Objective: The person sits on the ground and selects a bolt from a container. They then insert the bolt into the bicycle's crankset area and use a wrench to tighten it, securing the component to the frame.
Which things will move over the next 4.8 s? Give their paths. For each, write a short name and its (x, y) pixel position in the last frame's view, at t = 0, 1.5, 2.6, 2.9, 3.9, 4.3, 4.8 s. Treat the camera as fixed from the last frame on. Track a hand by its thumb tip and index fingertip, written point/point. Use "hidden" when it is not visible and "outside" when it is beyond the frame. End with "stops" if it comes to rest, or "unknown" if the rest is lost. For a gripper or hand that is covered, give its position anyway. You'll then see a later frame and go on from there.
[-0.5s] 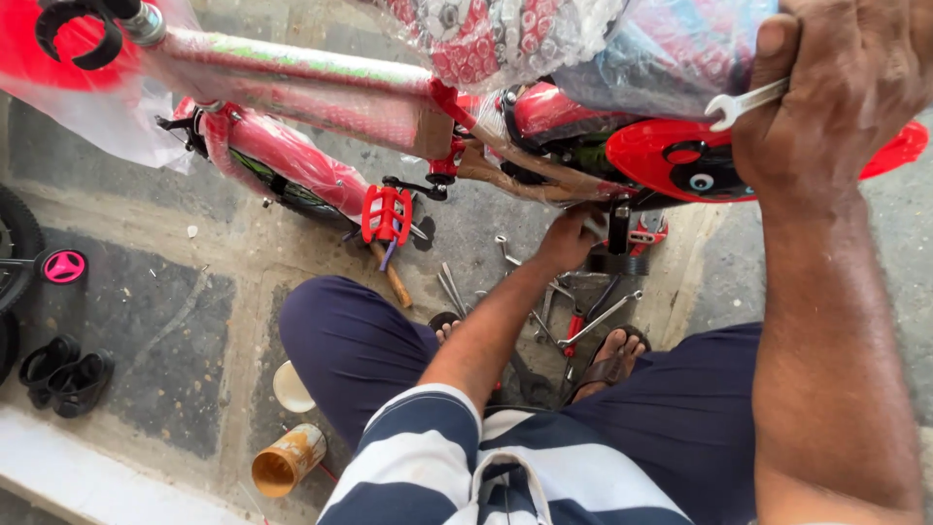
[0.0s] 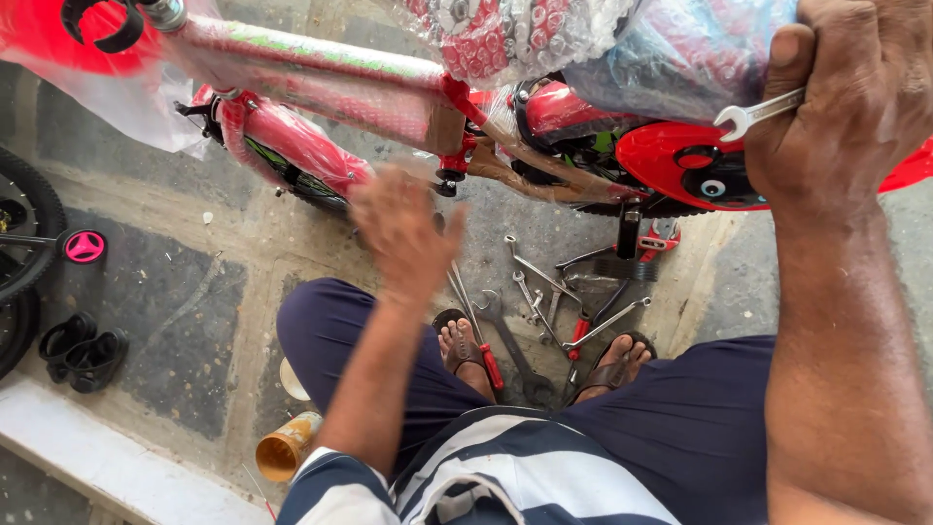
red plastic-wrapped children's bicycle: (459, 117) (440, 116) (449, 118) (480, 102) (513, 97) (516, 96) (525, 88)
small silver open-ended wrench: (761, 111) (764, 125) (748, 124) (605, 223) hidden hidden hidden
left hand: (460, 209)/(425, 172) (586, 149)/(512, 103) (553, 146)/(590, 132) (561, 139)/(599, 134) (582, 136)/(610, 132) (586, 132)/(606, 129) (589, 127)/(609, 135)
right hand: (801, 69)/(802, 33) (804, 59)/(808, 33) (764, 65)/(777, 37) (593, 239)/(615, 241) (541, 171)/(561, 157) (539, 159)/(562, 160) (535, 158)/(549, 155)

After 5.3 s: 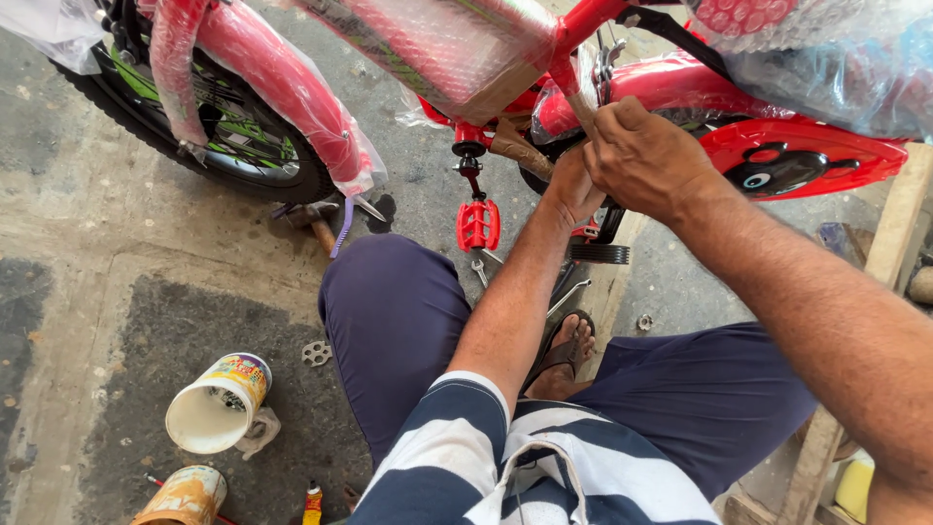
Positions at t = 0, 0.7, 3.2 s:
red plastic-wrapped children's bicycle: (542, 79) (541, 86) (480, 73)
left hand: (604, 133)/(625, 136) (599, 136)/(616, 143) (484, 215)/(439, 192)
right hand: (608, 156)/(623, 144) (627, 155)/(635, 140) unknown

